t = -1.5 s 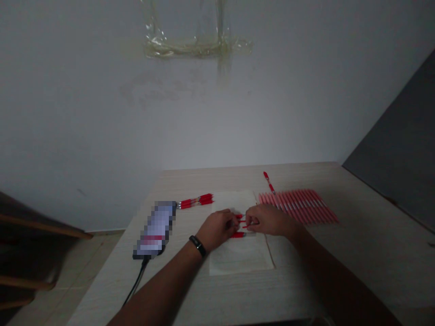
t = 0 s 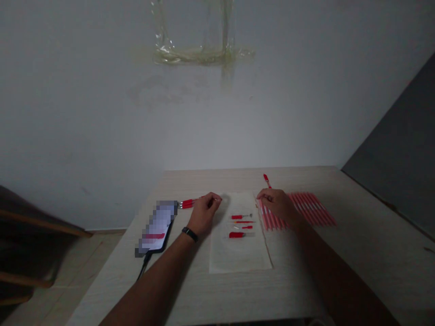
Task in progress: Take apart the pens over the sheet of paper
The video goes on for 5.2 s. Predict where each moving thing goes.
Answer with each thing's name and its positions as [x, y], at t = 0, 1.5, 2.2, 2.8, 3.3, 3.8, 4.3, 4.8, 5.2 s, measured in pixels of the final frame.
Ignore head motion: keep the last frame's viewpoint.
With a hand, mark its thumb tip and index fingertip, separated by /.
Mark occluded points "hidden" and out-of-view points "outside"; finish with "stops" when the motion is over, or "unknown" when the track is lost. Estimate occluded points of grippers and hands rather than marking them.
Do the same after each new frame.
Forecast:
red pen click button: [247, 227] [247, 227] [247, 227] [247, 227] [248, 225] [245, 212] [244, 214] [240, 214] [239, 215]
small white pen cam: [237, 227] [237, 227] [237, 227] [237, 227] [236, 224] [234, 215] [236, 215] [236, 215] hidden
left hand: [221, 200]/[221, 203] [226, 206]/[227, 206] [229, 214]/[233, 214] [236, 226]/[237, 227] [233, 228]/[236, 228] [233, 217]/[234, 218] [233, 218]/[235, 218] [236, 219]/[237, 213] [237, 218]/[238, 210]
right hand: [263, 199]/[258, 200] [263, 199]/[262, 205] [257, 207]/[253, 208] [250, 228]/[250, 226] [251, 226]/[250, 224] [251, 215]/[248, 213] [249, 217]/[246, 215] [241, 217]/[240, 216] [240, 218]/[237, 217]

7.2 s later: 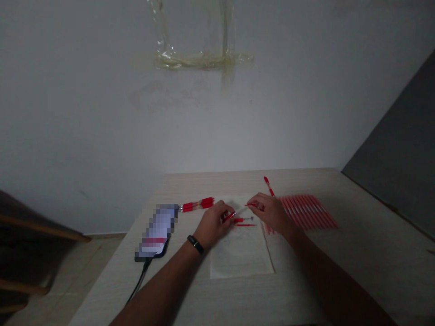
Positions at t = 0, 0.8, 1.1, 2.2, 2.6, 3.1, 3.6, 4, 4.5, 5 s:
pen section with red grip: [239, 220] [239, 220] [239, 220] [238, 223] [244, 209] [248, 202] [246, 205] [245, 207] stops
left hand: [233, 220]/[234, 216] [232, 219]/[234, 214] [229, 215]/[228, 212] [226, 214]/[227, 211] [227, 214]/[228, 209] [227, 214]/[230, 209] [228, 214]/[233, 210] stops
right hand: [250, 206]/[249, 207] [250, 210]/[244, 204] [249, 211]/[244, 208] [241, 224]/[242, 224] [248, 210]/[247, 209] [251, 204]/[248, 202] [248, 206]/[247, 206] [250, 206]/[249, 205] [249, 208]/[251, 210] [249, 207]/[252, 213]

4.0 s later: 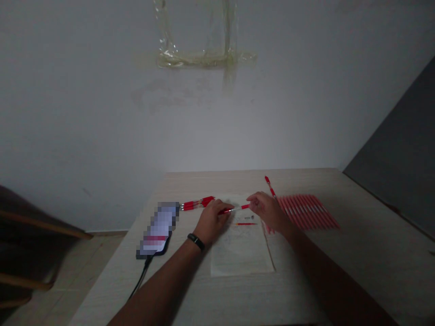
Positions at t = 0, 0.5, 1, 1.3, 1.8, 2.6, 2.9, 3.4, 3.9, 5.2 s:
pen section with red grip: [246, 206] [246, 207] [246, 208] [246, 208] [245, 209] [235, 207] [233, 206] [230, 203] [236, 209] [238, 212]
thin red ink refill: [245, 224] [245, 224] [245, 224] [245, 224] [245, 224] [244, 223] [242, 218] [249, 201] [247, 208] hidden
right hand: [250, 206]/[249, 205] [250, 207]/[252, 209] [250, 206]/[253, 212] [250, 206]/[254, 214] [250, 204]/[254, 215] [244, 226]/[243, 224] [245, 219]/[245, 219] [252, 203]/[249, 203] [248, 209]/[245, 209] [248, 210]/[249, 212]

